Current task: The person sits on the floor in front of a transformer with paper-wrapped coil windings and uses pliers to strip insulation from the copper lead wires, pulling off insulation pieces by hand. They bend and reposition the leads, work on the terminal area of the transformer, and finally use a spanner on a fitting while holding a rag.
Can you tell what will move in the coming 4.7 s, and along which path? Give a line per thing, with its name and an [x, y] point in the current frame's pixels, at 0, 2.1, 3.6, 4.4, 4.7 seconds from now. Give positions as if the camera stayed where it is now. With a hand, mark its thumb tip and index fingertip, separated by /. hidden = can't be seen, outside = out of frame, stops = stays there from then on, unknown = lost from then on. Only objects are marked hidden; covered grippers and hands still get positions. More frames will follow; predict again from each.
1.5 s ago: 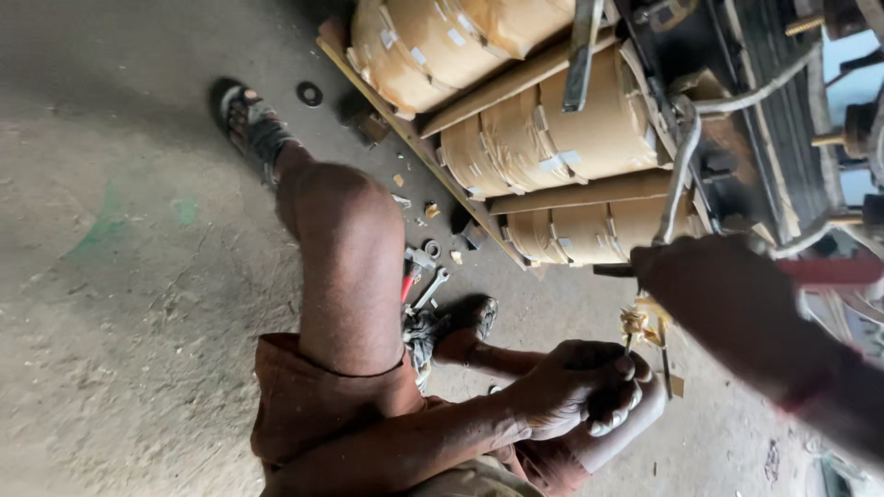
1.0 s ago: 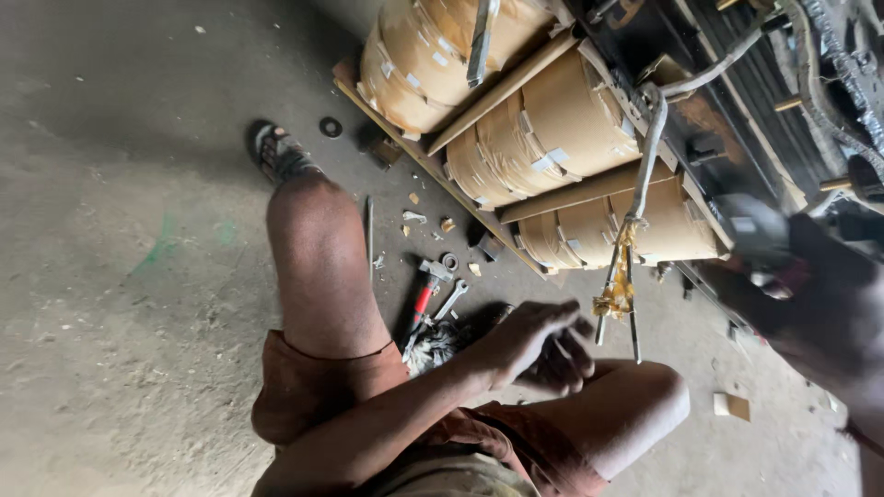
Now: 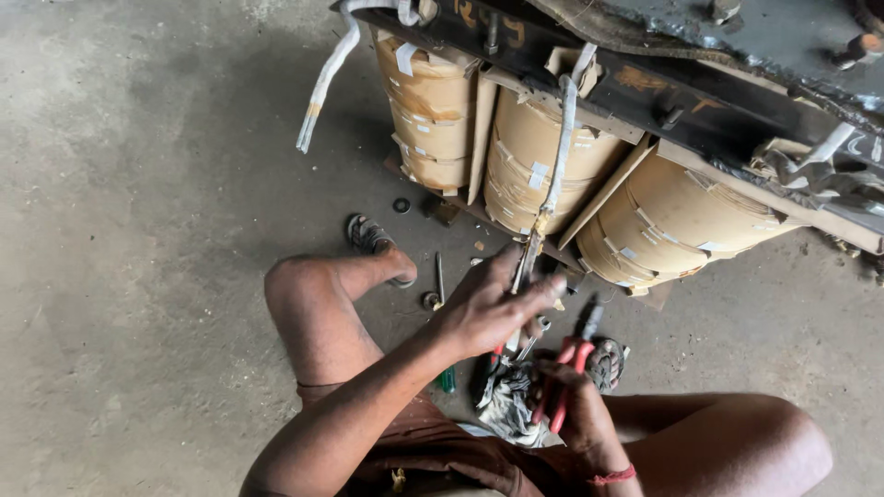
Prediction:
red-handled pliers: [573, 359] [573, 319] [525, 313] [530, 300] [533, 301]
white insulated lead wire with frayed paper end: [552, 196] hidden [520, 206] stops
right hand: [549, 368]/[540, 358] [564, 359]/[548, 337] [534, 352]/[529, 312] [546, 336]/[541, 285] [549, 334]/[543, 264]

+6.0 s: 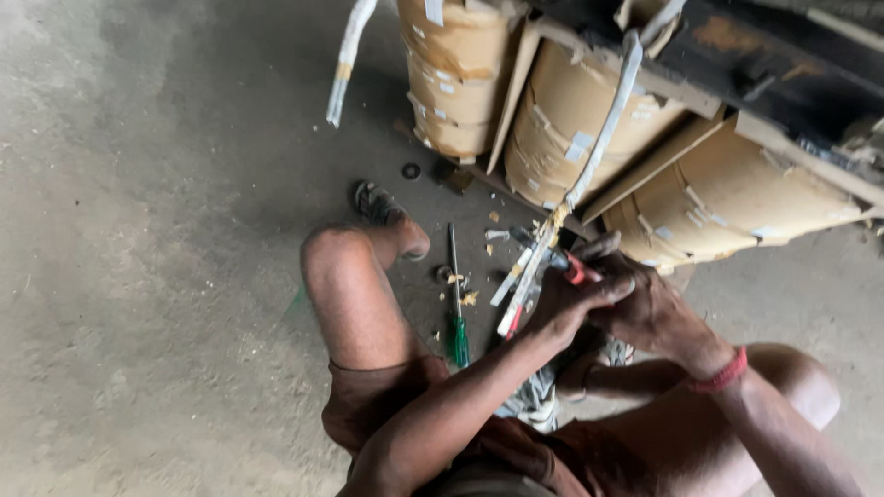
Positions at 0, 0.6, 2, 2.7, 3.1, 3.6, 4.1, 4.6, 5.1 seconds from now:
red-handled pliers: [572, 268] [591, 281] [629, 318] [586, 359] [547, 352] [554, 341] [566, 345] [609, 332] [613, 308]
white insulated lead wire with frayed paper end: [577, 191] [577, 191] [620, 181] [603, 173] [584, 137] [576, 159] [605, 173] [627, 154] [625, 160]
left hand: [620, 286]/[611, 253] [593, 249]/[645, 243] [611, 251]/[579, 240] [612, 208]/[576, 206] [587, 189]/[563, 177] [552, 211]/[549, 221] [569, 319]/[573, 301] [556, 266]/[554, 262] [543, 277]/[545, 266]
right hand: [589, 311]/[579, 264] [605, 309]/[597, 279] [629, 353]/[607, 322] [584, 385]/[571, 385] [544, 375]/[531, 377] [567, 391]/[535, 350] [559, 391]/[554, 370] [625, 389]/[603, 341] [624, 354]/[604, 317]

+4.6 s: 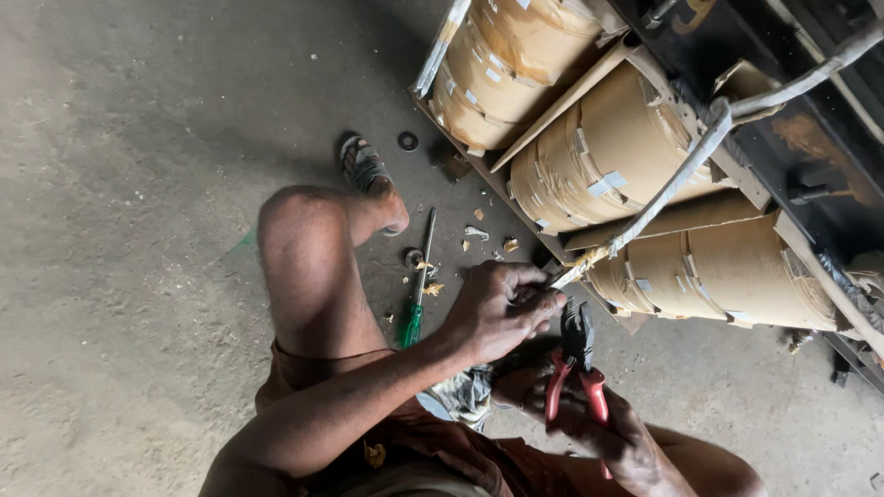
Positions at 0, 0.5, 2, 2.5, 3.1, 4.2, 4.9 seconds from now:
red-handled pliers: [576, 370] [591, 351] [675, 394] [676, 390] [599, 359] [511, 370] [564, 339]
white insulated lead wire with frayed paper end: [652, 210] [656, 218] [707, 262] [707, 262] [658, 199] [657, 188] [687, 197]
left hand: [562, 302]/[555, 294] [549, 312]/[552, 300] [677, 458]/[689, 452] [704, 437]/[711, 436] [595, 226]/[610, 230] [591, 237]/[590, 230] [596, 293]/[629, 254]
right hand: [579, 428]/[567, 376] [590, 398]/[578, 356] [631, 405]/[641, 351] [641, 412]/[654, 353] [606, 427]/[598, 371] [506, 406]/[501, 384] [546, 337]/[537, 324]

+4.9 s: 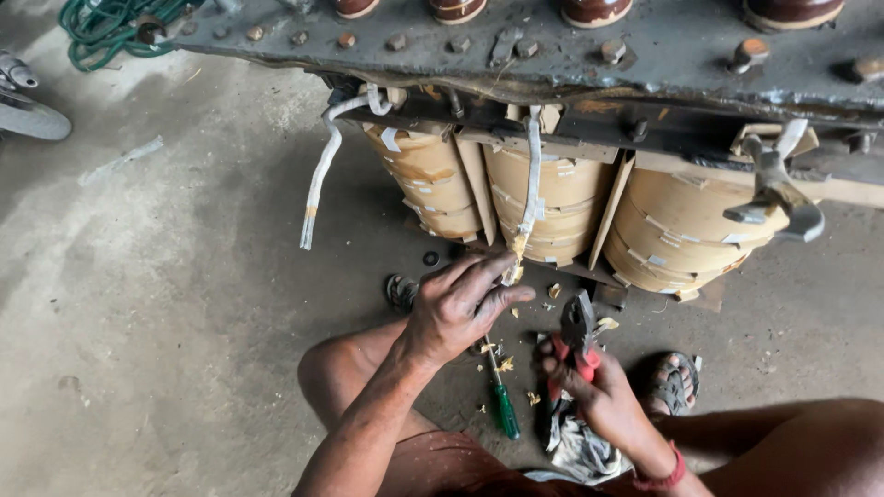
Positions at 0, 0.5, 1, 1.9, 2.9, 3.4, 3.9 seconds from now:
red-handled pliers: [576, 348] [520, 276] [498, 310] [539, 321] [528, 337] [540, 360] [481, 343]
white insulated lead wire with frayed paper end: [532, 196] [522, 204] [517, 203] [524, 210] [515, 204] [538, 201] [532, 201]
left hand: [520, 297]/[504, 257] [497, 297]/[494, 261] [491, 292]/[494, 261] [503, 303]/[498, 261] [483, 237]/[484, 232] [504, 263]/[516, 256] [510, 236]/[538, 236]
right hand: [554, 354]/[549, 347] [502, 292]/[510, 272] [495, 305]/[504, 292] [508, 320]/[504, 321] [511, 333]/[507, 339] [522, 402]/[508, 374] [472, 411]/[437, 335]

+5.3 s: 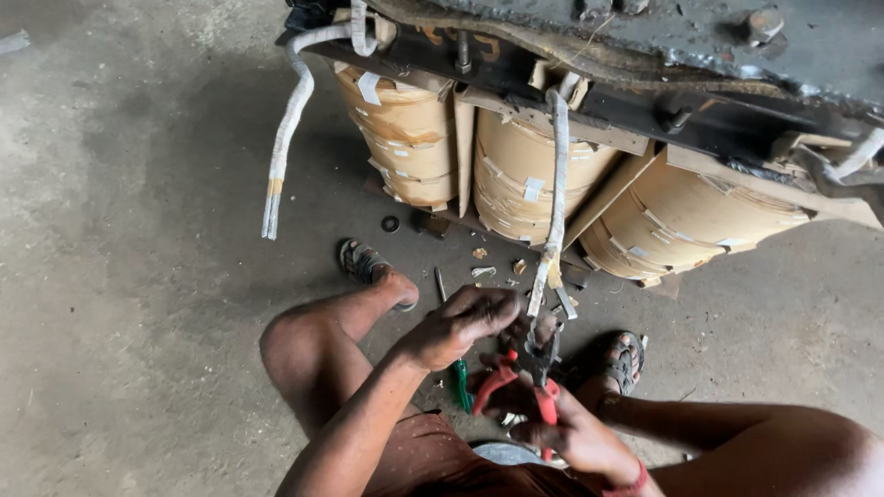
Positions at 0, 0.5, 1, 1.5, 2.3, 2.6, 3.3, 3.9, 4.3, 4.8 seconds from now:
red-handled pliers: [529, 376] [526, 340] [540, 320] [561, 311] [548, 286] [543, 265] [528, 259] [516, 280] [521, 308] [537, 282]
white insulated lead wire with frayed paper end: [557, 207] [559, 205] [568, 195] [585, 183] [593, 181] [583, 156] [562, 150] [567, 152] [569, 168] [566, 155]
left hand: [513, 298]/[542, 312] [526, 328]/[542, 319] [555, 301]/[574, 292] [575, 271]/[591, 273] [601, 312]/[563, 320] [616, 267]/[563, 282] [558, 254]/[542, 243] [583, 273]/[555, 263] [553, 289]/[571, 266] [587, 235]/[581, 246]
right hand: [533, 438]/[514, 371] [485, 362]/[481, 350] [515, 330]/[513, 308] [505, 343]/[530, 317] [489, 312]/[556, 295] [463, 297]/[524, 269] [491, 315]/[526, 261] [496, 341]/[457, 313] [526, 367]/[490, 308] [523, 335]/[485, 280]

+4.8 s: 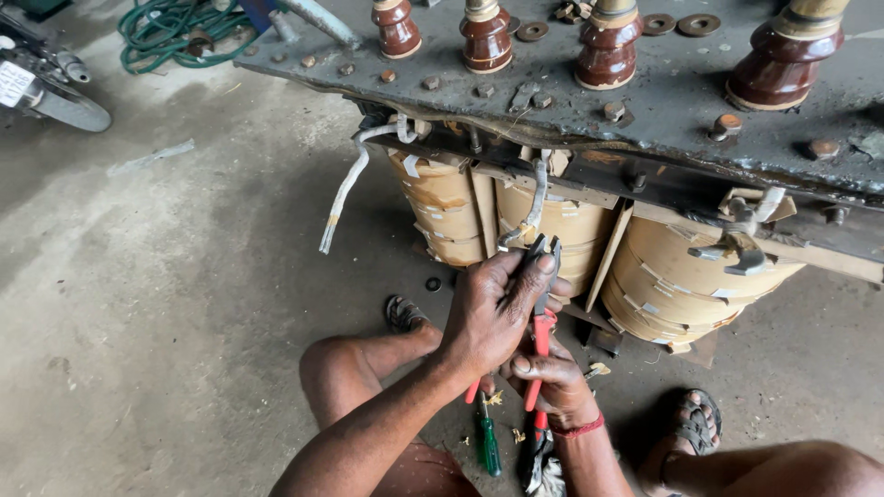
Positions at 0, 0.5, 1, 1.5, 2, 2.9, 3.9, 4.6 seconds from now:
red-handled pliers: [530, 315] [522, 320] [578, 336] [539, 322] [533, 327] [540, 325] [540, 343] [535, 357]
left hand: [549, 263]/[555, 278] [584, 313]/[553, 318] [578, 349]/[563, 343] [553, 313]/[555, 329] [565, 308]/[539, 332] [571, 319]/[570, 324] outside [486, 493]/outside
right hand: [525, 368]/[498, 323] [508, 381]/[467, 369] [549, 367]/[551, 352] [519, 367]/[510, 345] [539, 378]/[526, 359] [544, 378]/[515, 353] [567, 363]/[566, 343] [550, 380]/[565, 370]

